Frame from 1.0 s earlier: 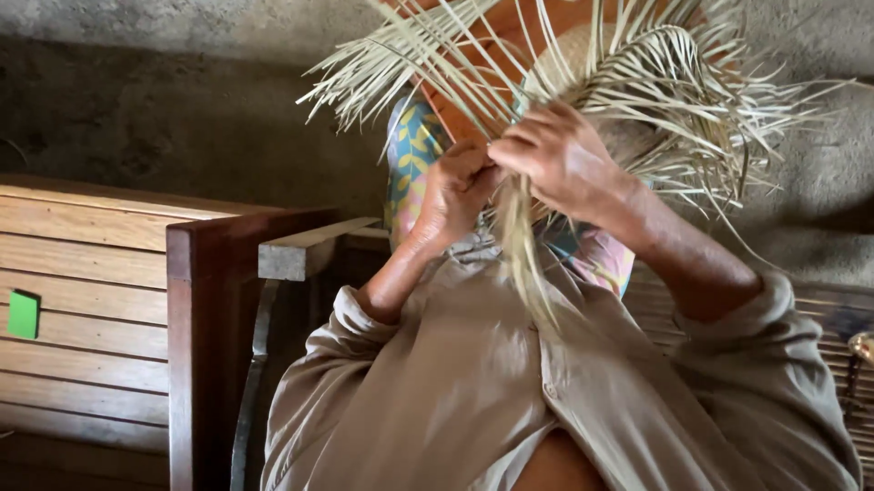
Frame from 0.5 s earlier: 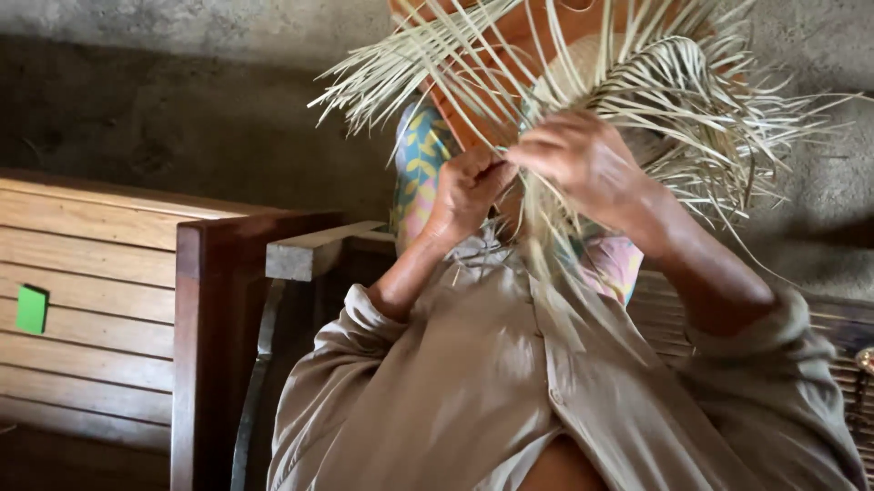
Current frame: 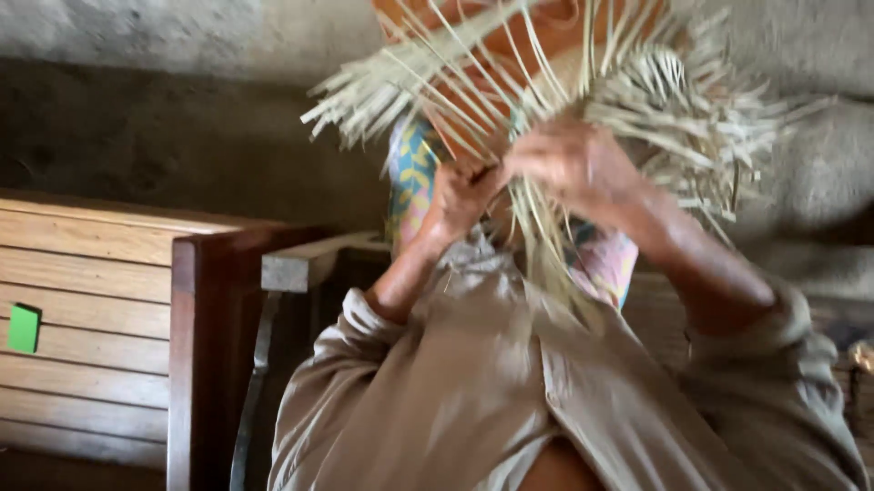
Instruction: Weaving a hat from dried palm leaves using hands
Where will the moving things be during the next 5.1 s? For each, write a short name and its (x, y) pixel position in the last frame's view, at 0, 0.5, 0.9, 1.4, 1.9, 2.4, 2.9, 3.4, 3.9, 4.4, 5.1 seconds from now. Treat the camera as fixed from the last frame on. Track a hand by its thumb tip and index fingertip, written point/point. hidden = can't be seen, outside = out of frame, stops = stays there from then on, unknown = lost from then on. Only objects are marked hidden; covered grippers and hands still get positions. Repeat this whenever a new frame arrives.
left hand: (506, 174)/(488, 192) (509, 164)/(490, 192) (494, 166)/(484, 189) (514, 158)/(495, 180) (524, 156)/(524, 140) (529, 149)/(529, 149) (535, 148)/(531, 161) (546, 149)/(540, 159) (543, 140)/(545, 149) (543, 142)/(542, 134) (556, 133)/(521, 152)
right hand: (529, 173)/(514, 177) (533, 175)/(528, 181) (525, 173)/(515, 168) (528, 152)/(532, 165) (522, 153)/(536, 160) (528, 135)/(534, 140) (533, 123)/(542, 139) (544, 144)/(545, 145) (550, 150)/(555, 153) (547, 128)/(547, 124) (566, 128)/(575, 118)

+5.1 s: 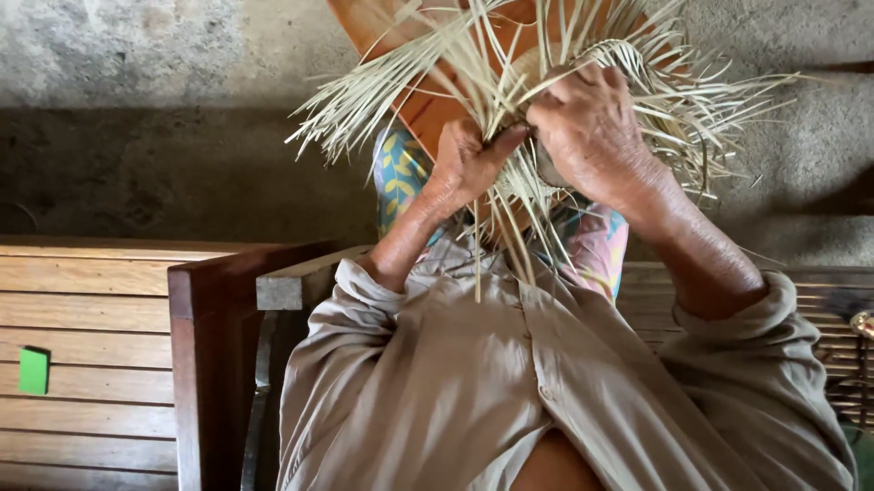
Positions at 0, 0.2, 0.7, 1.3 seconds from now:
left hand: (524, 132)/(493, 152) (525, 131)/(504, 158) (525, 122)/(512, 142) (529, 131)/(517, 141)
right hand: (535, 125)/(542, 115) (540, 137)/(543, 140) (538, 177)/(533, 169) (656, 326)/(653, 330)

